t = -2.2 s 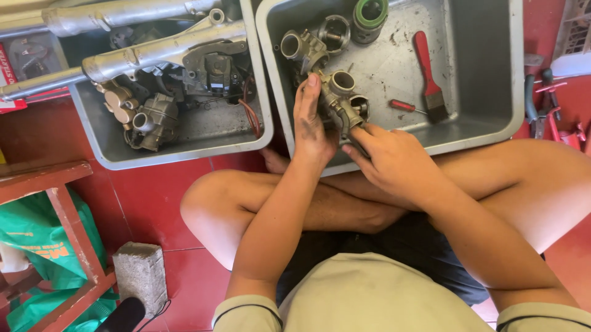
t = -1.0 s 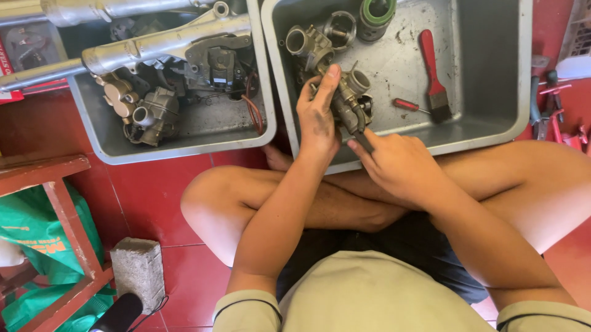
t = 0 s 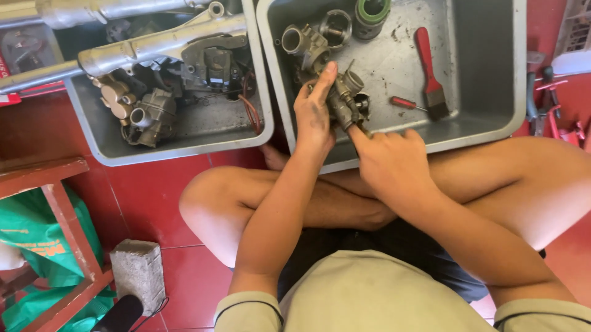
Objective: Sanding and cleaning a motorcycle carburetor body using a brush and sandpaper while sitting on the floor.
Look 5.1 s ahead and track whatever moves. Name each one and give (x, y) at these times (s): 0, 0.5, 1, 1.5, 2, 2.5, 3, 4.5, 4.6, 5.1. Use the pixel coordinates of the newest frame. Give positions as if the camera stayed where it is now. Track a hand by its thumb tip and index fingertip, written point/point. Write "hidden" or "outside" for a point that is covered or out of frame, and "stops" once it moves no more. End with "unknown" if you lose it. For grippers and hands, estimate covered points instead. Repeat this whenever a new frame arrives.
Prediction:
left hand: (334, 64)/(328, 73) (338, 65)/(332, 71) (310, 67)/(328, 64) (312, 67)/(322, 76) (310, 66)/(321, 78) (309, 63)/(319, 75) (304, 62)/(314, 76) (306, 68)/(320, 71) (312, 71)/(319, 83) (305, 68)/(319, 80)
right hand: (374, 151)/(356, 135) (370, 140)/(360, 141) (358, 144)/(344, 123) (352, 128)/(351, 141) (353, 135)/(356, 129) (354, 133)/(354, 122) (358, 135)/(370, 144) (351, 133)/(354, 152) (352, 133)/(359, 143) (362, 145)/(350, 128)

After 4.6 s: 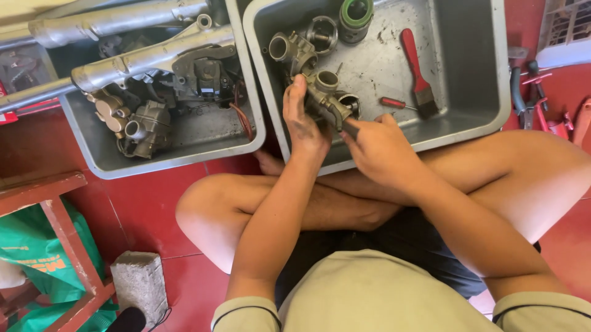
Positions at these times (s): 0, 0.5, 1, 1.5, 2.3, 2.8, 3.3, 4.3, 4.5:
left hand: (299, 76)/(307, 88) (293, 73)/(307, 84) (298, 74)/(313, 74) (296, 68)/(317, 64) (287, 86)/(299, 80) (289, 82)/(308, 71) (292, 72)/(309, 66) (290, 71)/(296, 74) (290, 69)/(297, 74)
right hand: (343, 135)/(350, 145) (353, 146)/(341, 130) (342, 147)/(327, 136) (336, 151)/(356, 151) (341, 124)/(344, 155) (343, 126)/(357, 131) (343, 134)/(353, 166) (350, 128)/(352, 149) (348, 131)/(339, 119)

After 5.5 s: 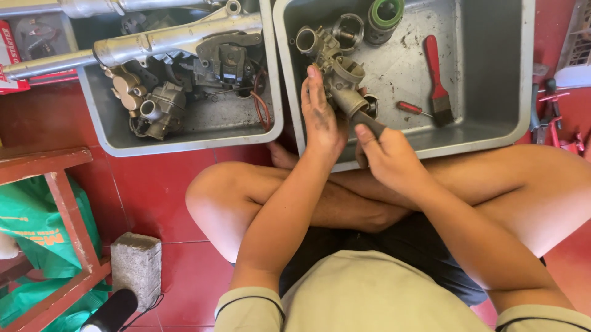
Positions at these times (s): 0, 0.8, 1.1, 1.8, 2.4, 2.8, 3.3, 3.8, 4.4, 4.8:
grey metal carburetor body: (343, 82) (353, 90) (353, 91) (350, 95) (352, 97) (344, 88) (348, 85) (349, 84) (357, 81) (350, 86)
dark strip of sandpaper: (368, 123) (362, 135) (361, 132) (368, 130) (351, 140) (359, 133) (362, 134) (367, 127) (365, 122) (360, 127)
left hand: (306, 70)/(318, 76) (330, 71)/(331, 74) (333, 66)/(336, 77) (333, 68)/(333, 75) (339, 67)/(340, 76) (319, 66)/(326, 68) (320, 66)/(333, 72) (318, 66)/(318, 69) (347, 70)/(339, 62) (337, 68)/(351, 64)
right hand: (358, 125)/(358, 155) (368, 139)/(375, 136) (370, 137)/(367, 128) (376, 148)/(358, 124) (362, 149)/(361, 143) (365, 145)/(355, 131) (364, 147)/(356, 133) (353, 146)/(368, 172) (382, 132)/(369, 118) (362, 139)/(363, 129)

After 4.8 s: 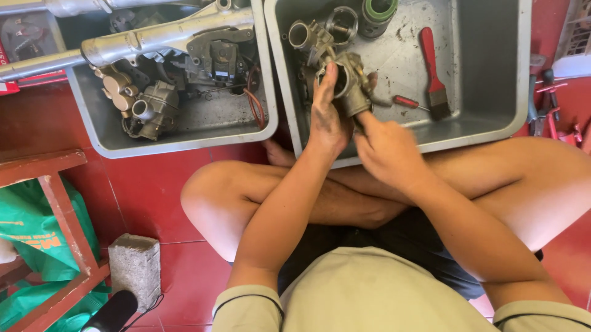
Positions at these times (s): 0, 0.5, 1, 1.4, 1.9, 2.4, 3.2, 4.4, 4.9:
dark strip of sandpaper: (358, 123) (366, 118) (359, 127) (370, 119) (358, 125) (358, 125) (375, 117) (376, 113) (372, 108)
left hand: (334, 63)/(348, 58) (318, 61)/(348, 50) (322, 63)/(353, 55) (312, 63)/(349, 53) (315, 66)/(353, 56) (308, 68)/(344, 51) (321, 67)/(333, 52) (329, 70)/(332, 59) (297, 71)/(330, 49)
right hand: (361, 136)/(362, 125) (372, 123)/(371, 111) (359, 137)/(364, 125) (358, 138)/(373, 165) (359, 139)/(353, 118) (357, 131)/(362, 125) (366, 126)/(365, 134) (370, 129)/(378, 157) (373, 130)/(372, 109)

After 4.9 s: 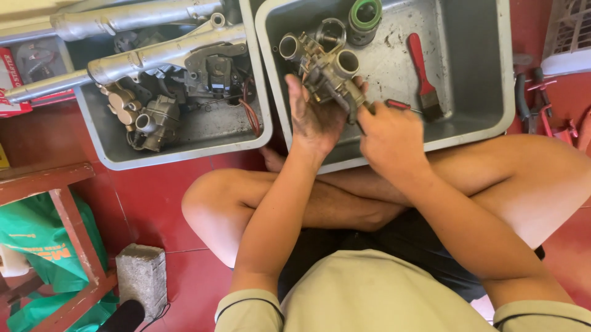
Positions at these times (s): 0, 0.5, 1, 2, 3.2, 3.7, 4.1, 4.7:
grey metal carburetor body: (333, 78) (339, 88) (332, 88) (326, 88) stops
dark strip of sandpaper: (364, 113) (363, 130) (361, 120) (358, 120) (362, 121) (359, 132) (352, 137) (356, 129)
left hand: (289, 81)/(319, 59) (299, 57)/(328, 64) (312, 77)/(341, 77) (301, 87)/(329, 77) (302, 82)/(325, 71) (303, 82)/(323, 74) (294, 82)/(327, 72) (300, 82)/(323, 73)
right hand: (367, 135)/(364, 115) (348, 131)/(351, 140) (352, 123)/(339, 130) (349, 124)/(333, 112) (356, 128)/(354, 143) (354, 118)/(343, 121) (334, 154)/(338, 120) (348, 128)/(346, 130)

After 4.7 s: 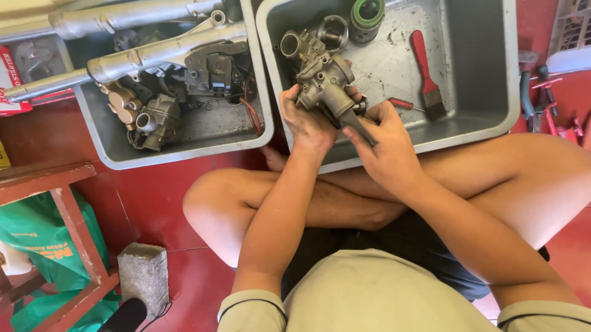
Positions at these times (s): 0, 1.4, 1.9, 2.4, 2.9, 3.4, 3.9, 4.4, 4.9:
grey metal carburetor body: (327, 84) (329, 89) (345, 78) (331, 90) (330, 92) (327, 97) (311, 89) (329, 95) (323, 86)
dark strip of sandpaper: (357, 128) (358, 124) (373, 120) (355, 134) (356, 132) (353, 136) (341, 136) (365, 126) (360, 123)
left hand: (300, 82)/(323, 72) (292, 81)/(340, 82) (328, 74)/(329, 59) (306, 76)/(317, 71) (307, 100)/(322, 63) (300, 77)/(318, 67) (276, 74)/(303, 65) (299, 80)/(320, 68) (289, 73)/(330, 62)
right hand: (349, 128)/(347, 130) (350, 125)/(345, 134) (354, 119)/(374, 131) (338, 130)/(348, 144) (354, 126)/(359, 128) (339, 146)/(341, 157) (346, 146)/(335, 135) (349, 131)/(375, 169) (363, 129)/(375, 159)

